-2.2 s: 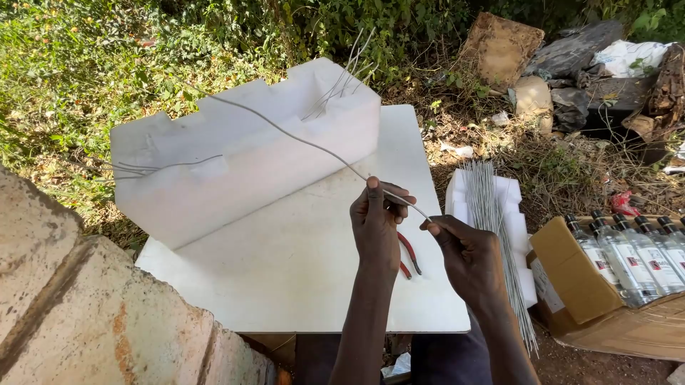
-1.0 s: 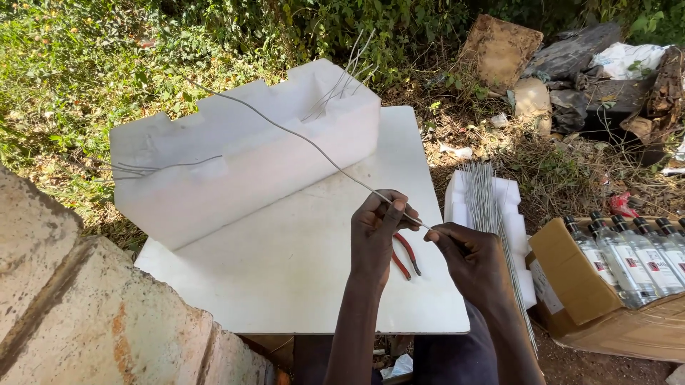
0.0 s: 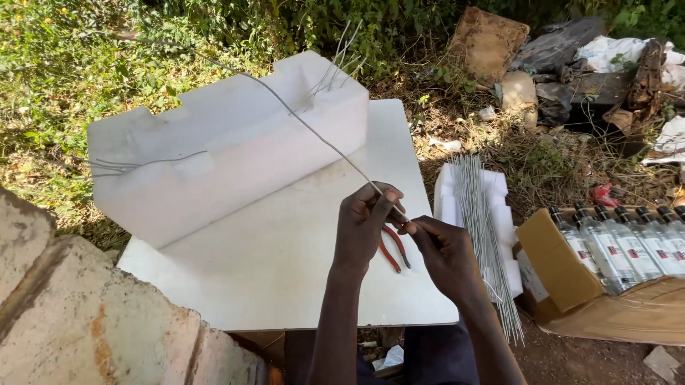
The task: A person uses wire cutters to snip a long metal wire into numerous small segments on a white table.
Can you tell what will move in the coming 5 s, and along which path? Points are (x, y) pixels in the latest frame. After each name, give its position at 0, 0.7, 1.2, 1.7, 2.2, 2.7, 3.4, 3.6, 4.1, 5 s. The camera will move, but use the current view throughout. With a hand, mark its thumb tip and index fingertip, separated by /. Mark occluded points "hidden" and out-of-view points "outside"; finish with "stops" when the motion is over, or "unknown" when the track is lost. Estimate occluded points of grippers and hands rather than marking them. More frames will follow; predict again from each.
long thin metal wire: (337, 151) (317, 152) (314, 166) (326, 161) (313, 166) (320, 160) (328, 158) (332, 153) (311, 172) (347, 160)
left hand: (394, 191)/(402, 196) (386, 204)/(392, 210) (359, 195)/(366, 198) (376, 200)/(387, 205) (353, 191)/(365, 196) (368, 200)/(376, 202) (354, 191)/(372, 204) (355, 191)/(374, 201) (335, 189)/(356, 200) (393, 211)/(394, 216)
right hand: (410, 222)/(394, 233) (394, 229)/(398, 256) (394, 234)/(391, 260) (391, 230)/(390, 258) (391, 232)/(376, 253) (395, 233)/(378, 248) (379, 239)/(378, 262) (380, 238)/(373, 261) (379, 246)/(375, 250) (394, 230)/(395, 262)

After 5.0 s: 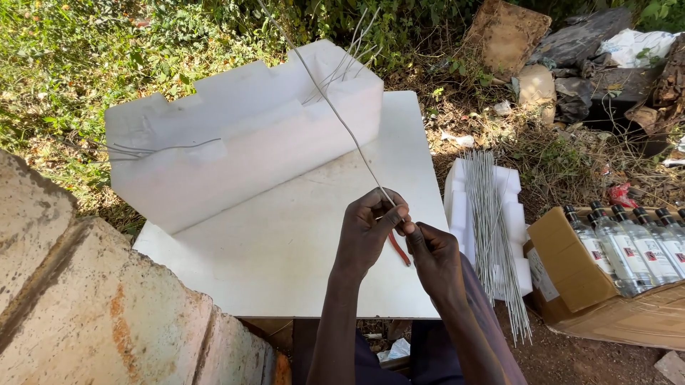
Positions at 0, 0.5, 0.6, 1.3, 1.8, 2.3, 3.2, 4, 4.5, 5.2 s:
long thin metal wire: (361, 152) (361, 147) (362, 148) (348, 153) (354, 154) (355, 154) (370, 165) (386, 174) (416, 230) (410, 222)
left hand: (405, 205)/(406, 210) (406, 206)/(407, 211) (405, 205)/(406, 210) (389, 198)/(391, 199) (390, 192)/(401, 209) (387, 192)/(400, 218) (401, 207)/(415, 217) (382, 213)/(392, 199) (345, 169)/(357, 171) (358, 176)/(383, 190)
right hand: (406, 224)/(405, 256) (404, 220)/(406, 256) (402, 220)/(404, 257) (406, 210)/(395, 243) (399, 226)/(388, 248) (394, 227)/(388, 253) (418, 209)/(426, 183) (418, 210)/(415, 219) (435, 255)/(445, 271) (408, 225)/(403, 228)

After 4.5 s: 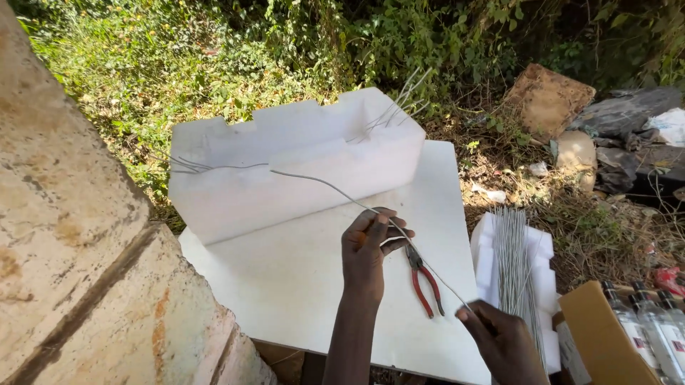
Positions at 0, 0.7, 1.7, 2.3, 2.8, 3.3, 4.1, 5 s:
long thin metal wire: (444, 283) (439, 275) (434, 290) (434, 290) (448, 311) (466, 337) (500, 359) (495, 371)
left hand: (385, 215)/(394, 218) (395, 223)/(416, 239) (370, 220)/(395, 240) (378, 229)/(400, 235) (366, 224)/(391, 228) (409, 232)/(429, 251) (397, 231)/(418, 239) (397, 230)/(408, 216)
right hand: (459, 312)/(469, 331) (436, 277)/(431, 279) (428, 291)/(428, 303) (432, 291)/(427, 304) (427, 283)/(424, 309) (424, 286)/(427, 320) (442, 283)/(446, 309) (432, 287)/(436, 319)

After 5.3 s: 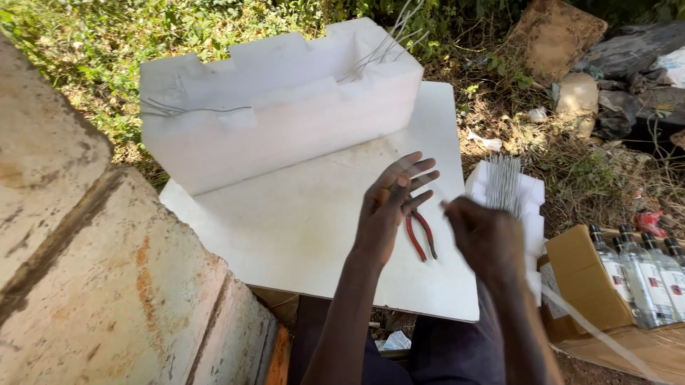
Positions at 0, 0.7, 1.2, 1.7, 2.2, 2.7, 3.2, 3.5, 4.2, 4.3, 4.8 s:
long thin metal wire: (548, 293) (523, 147) (309, 202) (261, 212) (280, 208) (278, 206) (271, 200) (275, 195) (281, 195) (281, 197) (278, 201)
red-handled pliers: (416, 225) (416, 225) (416, 225) (416, 225) (441, 218) (434, 179) (427, 178) (437, 180) (443, 194) stops
left hand: (405, 174)/(421, 155) (412, 179)/(415, 149) (340, 199)/(339, 187) (381, 199)/(381, 184) (386, 193)/(386, 196) (383, 191)/(380, 199) (383, 194)/(379, 200) (381, 193)/(380, 200) (391, 195)/(391, 198) (391, 198)/(393, 196) (371, 198)/(371, 199)
right hand: (447, 207)/(452, 222) (635, 124)/(617, 124) (399, 194)/(391, 195) (400, 222)/(419, 202) (448, 245)/(445, 239) (443, 218)/(444, 191) (438, 215)/(432, 187) (445, 216)/(442, 188) (443, 234)/(456, 207) stops

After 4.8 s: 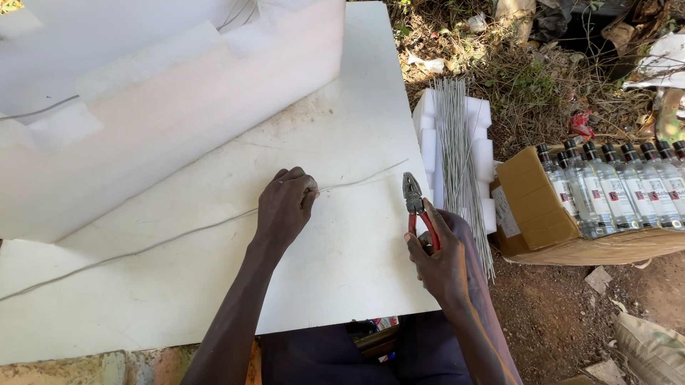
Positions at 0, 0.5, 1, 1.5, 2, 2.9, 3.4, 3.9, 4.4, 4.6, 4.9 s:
long thin metal wire: (187, 233) (190, 246) (190, 244) (191, 239) (192, 234) (196, 241) (188, 236) (189, 231) (197, 253) (197, 251) (200, 245)
red-handled pliers: (417, 212) (409, 212) (383, 189) (403, 183) (398, 199) (385, 203) (385, 200) (382, 209) (406, 212) (397, 210) (380, 211)
left hand: (314, 194)/(314, 195) (321, 190)/(316, 207) (322, 192)/(315, 208) (326, 191)/(314, 205) (325, 190)/(313, 204) (308, 204)/(302, 214) (307, 200)/(299, 212) (312, 198)/(302, 211) (318, 202)/(313, 214) stops
right hand: (409, 237)/(424, 198) (410, 235)/(414, 198) (397, 218)/(389, 178) (408, 211)/(413, 172) (408, 223)/(402, 187) (397, 226)/(389, 189) (398, 223)/(393, 185) (394, 228)/(384, 194) (409, 235)/(415, 197) (403, 232)/(406, 194) (393, 232)/(384, 197)

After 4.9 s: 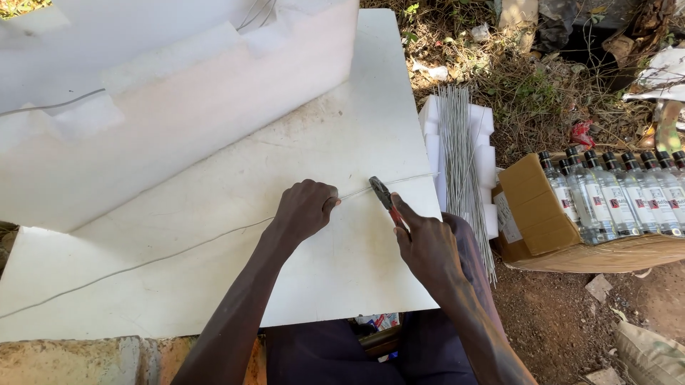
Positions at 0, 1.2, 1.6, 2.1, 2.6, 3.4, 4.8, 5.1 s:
long thin metal wire: (212, 240) (215, 234) (213, 230) (215, 227) (228, 213) (224, 216) (218, 219) (218, 217)
red-handled pliers: (391, 209) (432, 217) (433, 188) (425, 203) (463, 213) (442, 205) (410, 203) (394, 205)
right hand: (400, 232)/(392, 197) (429, 243)/(437, 210) (434, 216)/(438, 183) (430, 226)/(430, 193) (457, 235)/(472, 205) (443, 231)/(447, 196) (416, 232)/(417, 197) (399, 229)/(394, 196)

